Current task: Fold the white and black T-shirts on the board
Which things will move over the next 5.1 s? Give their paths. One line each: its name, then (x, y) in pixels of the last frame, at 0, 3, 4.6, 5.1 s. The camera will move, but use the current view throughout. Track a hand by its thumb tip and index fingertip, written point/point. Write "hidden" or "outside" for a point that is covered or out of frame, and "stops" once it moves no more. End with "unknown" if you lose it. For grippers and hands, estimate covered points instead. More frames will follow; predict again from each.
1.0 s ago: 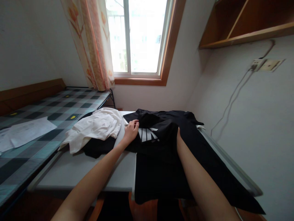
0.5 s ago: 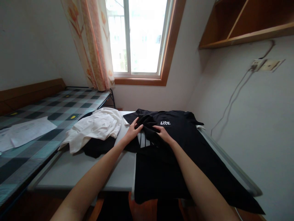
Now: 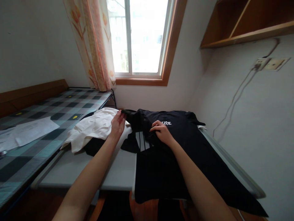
black Nike T-shirt: (147, 136) (157, 139) (139, 140) (138, 139)
left hand: (121, 112)/(121, 112) (129, 113)/(141, 113) (103, 115)/(103, 114) (108, 114)/(109, 113)
right hand: (158, 130)/(150, 131) (147, 115)/(143, 107) (150, 126)/(148, 119) (144, 125)/(144, 124)

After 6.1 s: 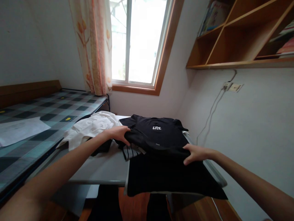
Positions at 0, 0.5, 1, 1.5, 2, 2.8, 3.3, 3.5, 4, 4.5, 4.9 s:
black Nike T-shirt: (154, 155) (156, 148) (154, 151) (145, 151) (149, 134) (172, 113) (160, 162) (159, 159) (160, 162) (159, 159) (156, 144)
left hand: (128, 140)/(129, 134) (126, 134)/(133, 130) (127, 137)/(127, 138) (126, 144)/(127, 138) (127, 120)/(132, 120) (148, 87)/(152, 82) (138, 128)/(139, 124) (134, 133)/(138, 127) (137, 133)/(138, 126) (134, 121)/(135, 121) (136, 111)/(135, 111)
right hand: (185, 164)/(183, 156) (182, 142)/(176, 137) (183, 152)/(181, 150) (168, 155)/(166, 149) (169, 123)/(166, 119) (227, 77)/(224, 79) (180, 131)/(178, 125) (174, 131)/(171, 126) (173, 133)/(172, 128) (172, 131)/(172, 130) (171, 114)/(171, 114)

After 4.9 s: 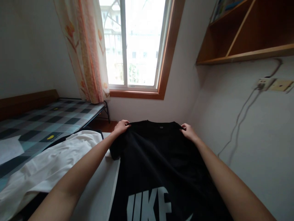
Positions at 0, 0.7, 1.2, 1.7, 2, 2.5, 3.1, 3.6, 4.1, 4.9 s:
black Nike T-shirt: (158, 175) (159, 176) (162, 179) (163, 201) outside outside outside outside stops
white T-shirt: (53, 163) (53, 163) (53, 163) (53, 163) (53, 163) (53, 163) (53, 163) (53, 163) (53, 163) (47, 173)
left hand: (131, 126)/(130, 125) (123, 134)/(122, 134) (121, 134)/(120, 131) (130, 159)/(130, 155) (131, 170)/(133, 162) outside outside (115, 171)/(119, 163) (111, 162)/(113, 155) (80, 149)/(79, 147)
right hand: (180, 129)/(180, 128) (174, 135)/(177, 133) (197, 132)/(196, 130) (189, 152)/(191, 155) (202, 186)/(211, 188) (231, 202)/(227, 201) outside (208, 194)/(201, 184) (160, 158)/(157, 157) (159, 162)/(156, 161)

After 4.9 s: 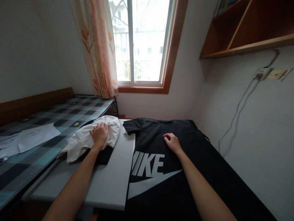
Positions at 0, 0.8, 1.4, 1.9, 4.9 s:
white T-shirt: (94, 135) (154, 138) (149, 140) (148, 140) (154, 148)
left hand: (107, 126)/(106, 126) (156, 118)/(156, 119) (152, 128)/(153, 129) (147, 132)/(149, 129) (147, 132)/(148, 136)
right hand: (165, 137)/(163, 138) (179, 127)/(170, 126) (165, 132)/(167, 125) (168, 133)/(168, 123) (199, 128)/(193, 135)

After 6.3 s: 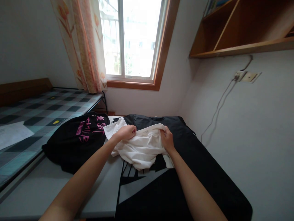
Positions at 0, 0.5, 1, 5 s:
white T-shirt: (142, 146) (140, 144) (140, 145) (159, 166)
left hand: (134, 134)/(134, 135) (134, 120)/(135, 121) (131, 128)/(126, 128) (138, 128)/(129, 129)
right hand: (161, 129)/(160, 131) (159, 129)/(158, 131) (161, 128)/(159, 131) (174, 127)/(179, 130)

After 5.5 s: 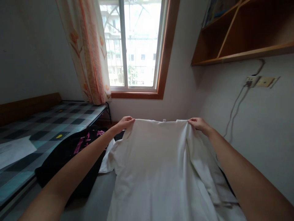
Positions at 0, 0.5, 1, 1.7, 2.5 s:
white T-shirt: (158, 169) (155, 159) (154, 162) (157, 164) (161, 166)
left hand: (137, 120)/(134, 123) (137, 118)/(136, 119) (132, 130)/(129, 130) (128, 130)/(126, 133) (132, 132)/(130, 134)
right hand: (186, 121)/(186, 122) (182, 114)/(181, 113) (175, 124)/(176, 125) (179, 130)/(182, 131) (202, 121)/(202, 123)

